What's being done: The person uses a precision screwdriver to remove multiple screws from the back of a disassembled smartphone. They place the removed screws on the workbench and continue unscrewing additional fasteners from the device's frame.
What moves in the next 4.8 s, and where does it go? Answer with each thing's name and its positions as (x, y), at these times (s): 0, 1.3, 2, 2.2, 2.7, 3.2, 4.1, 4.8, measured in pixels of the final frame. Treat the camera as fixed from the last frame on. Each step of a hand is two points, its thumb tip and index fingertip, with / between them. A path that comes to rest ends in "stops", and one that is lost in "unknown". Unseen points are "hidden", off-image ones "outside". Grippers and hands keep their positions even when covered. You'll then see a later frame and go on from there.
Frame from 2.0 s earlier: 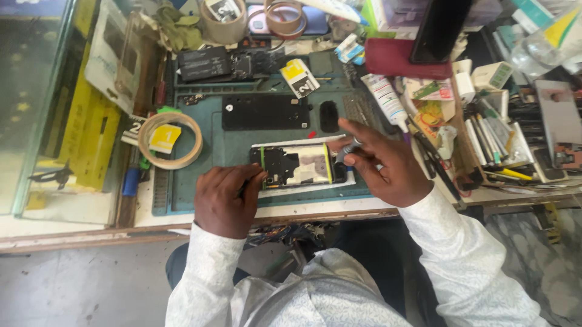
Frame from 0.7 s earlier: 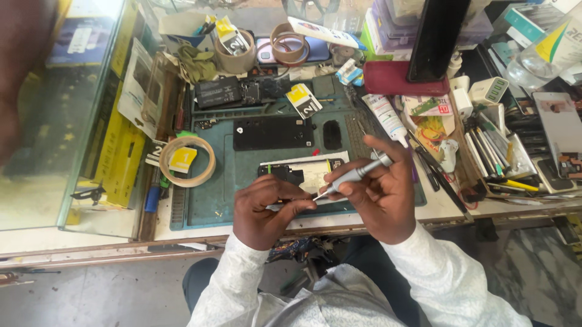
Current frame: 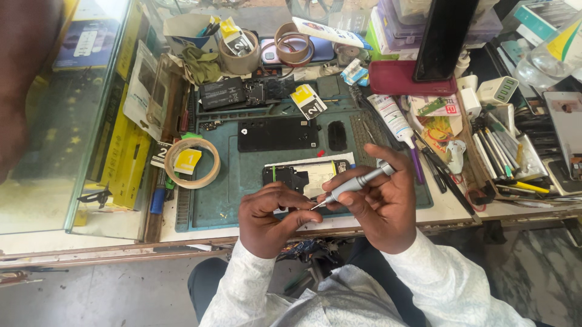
silver precision screwdriver: (356, 183) (355, 180) (368, 174) (377, 171) (363, 175) (353, 182) stops
thin dark tweezers: (280, 211) (278, 210) (276, 209) (258, 205) stops
left hand: (320, 218)/(308, 207) (310, 206)/(312, 199) (307, 201)/(304, 198) (281, 195)/(277, 194) (272, 193)/(268, 193) stops
right hand: (347, 196)/(369, 145) (345, 193)/(369, 145) (358, 186)/(385, 139) (364, 184)/(391, 141) (354, 188)/(369, 150) (352, 192)/(356, 157) (347, 191)/(339, 158) (350, 191)/(342, 159)

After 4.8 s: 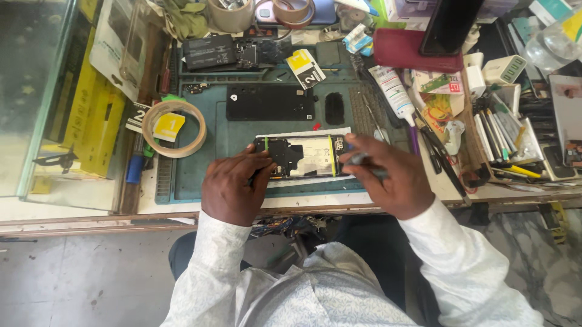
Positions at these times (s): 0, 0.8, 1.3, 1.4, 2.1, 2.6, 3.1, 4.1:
silver precision screwdriver: (357, 160) (356, 157) (362, 155) (374, 151) (364, 160) (358, 162) (351, 165) (262, 118)
left hand: (269, 166)/(265, 165) (270, 164)/(266, 164) (270, 164)/(265, 163) (270, 164)/(265, 161) (301, 163)/(318, 178) (303, 165)/(317, 178) (304, 163)/(316, 178) (276, 193)/(240, 163)
right hand: (352, 167)/(349, 132) (351, 175)/(356, 127) (355, 167)/(361, 127) (363, 160)/(384, 118) (350, 174)/(386, 125) (344, 175)/(377, 131) (343, 177)/(366, 139) (259, 131)/(251, 87)

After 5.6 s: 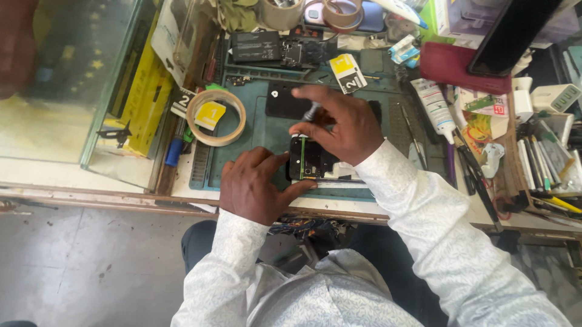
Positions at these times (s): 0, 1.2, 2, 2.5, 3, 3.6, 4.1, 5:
silver precision screwdriver: (311, 114) (313, 113) (350, 87) (357, 83) (357, 85) (354, 87) (354, 88) (342, 112)
left hand: (313, 192)/(285, 160) (312, 190)/(286, 161) (312, 193)/(287, 159) (308, 158)/(293, 138) (326, 125)/(320, 112) (320, 122)/(320, 116) (319, 121)/(318, 114) (289, 177)/(291, 168)
right hand: (297, 132)/(297, 90) (302, 132)/(302, 85) (339, 99)/(346, 59) (345, 90)/(366, 51) (350, 91)/(367, 56) (346, 93)/(365, 58) (345, 96)/(364, 59) (330, 129)/(334, 90)

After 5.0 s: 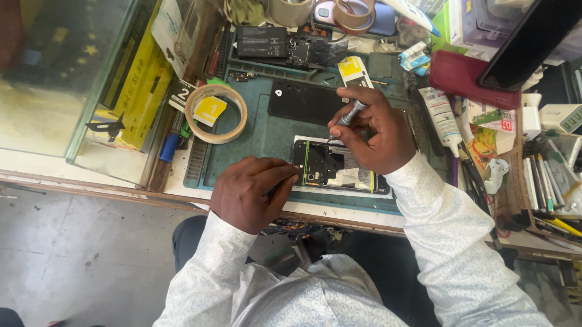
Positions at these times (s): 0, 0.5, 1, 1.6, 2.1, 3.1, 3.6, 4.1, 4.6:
silver precision screwdriver: (349, 115) (339, 121) (343, 121) (338, 117) (337, 120) (359, 153) (356, 156) (353, 157) (348, 163)
left hand: (290, 179)/(292, 170) (292, 179)/(294, 169) (292, 181)/(292, 172) (292, 180)/(291, 171) (292, 179)/(290, 171) (306, 183)/(312, 172) (311, 184)/(314, 175) (315, 186)/(320, 182) (308, 199)/(289, 150)
right hand: (336, 132)/(343, 91) (328, 132)/(328, 93) (333, 127)/(331, 94) (337, 136)/(334, 94) (332, 137)/(330, 91) (350, 167)/(380, 119) (350, 169)/(374, 118) (345, 173)/(366, 122) (338, 173)/(350, 135)

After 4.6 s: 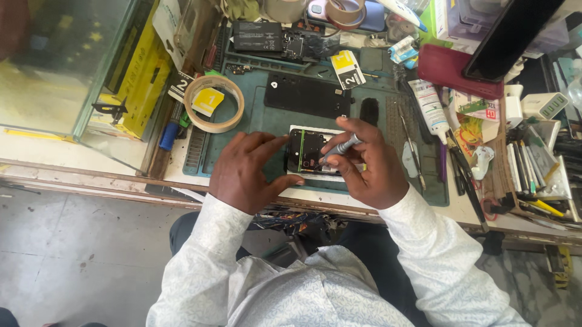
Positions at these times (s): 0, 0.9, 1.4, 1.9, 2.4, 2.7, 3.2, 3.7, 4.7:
silver precision screwdriver: (341, 148) (334, 151) (332, 151) (335, 150) (339, 158) (336, 151) (384, 114) (366, 82) (341, 113)
right hand: (331, 158)/(342, 120) (332, 163)/(329, 118) (331, 163)/(324, 122) (331, 159)/(328, 121) (325, 167)/(330, 131) (334, 167)/(333, 128) (367, 126)/(397, 83) (356, 90)/(369, 51) (335, 118)/(353, 80)

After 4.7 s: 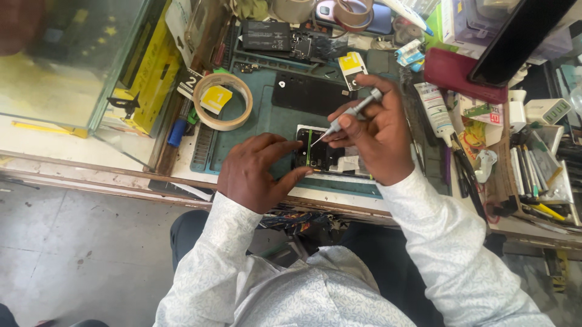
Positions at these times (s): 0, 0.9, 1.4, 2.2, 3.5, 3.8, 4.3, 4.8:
silver precision screwdriver: (348, 114) (331, 133) (325, 141) (324, 147) (311, 153) (312, 151) (311, 149) (312, 156)
left hand: (309, 174)/(297, 143) (295, 165)/(295, 158) (296, 165)/(295, 152) (305, 182)/(292, 151) (300, 177)/(288, 153) (302, 178)/(289, 152) (306, 179)/(291, 146) (308, 178)/(294, 135)
right hand: (344, 119)/(360, 83) (323, 142)/(339, 105) (322, 152)/(331, 114) (316, 158)/(322, 121) (300, 166)/(294, 130) (305, 175)/(304, 130) (305, 173)/(301, 125) (306, 178)/(299, 133)

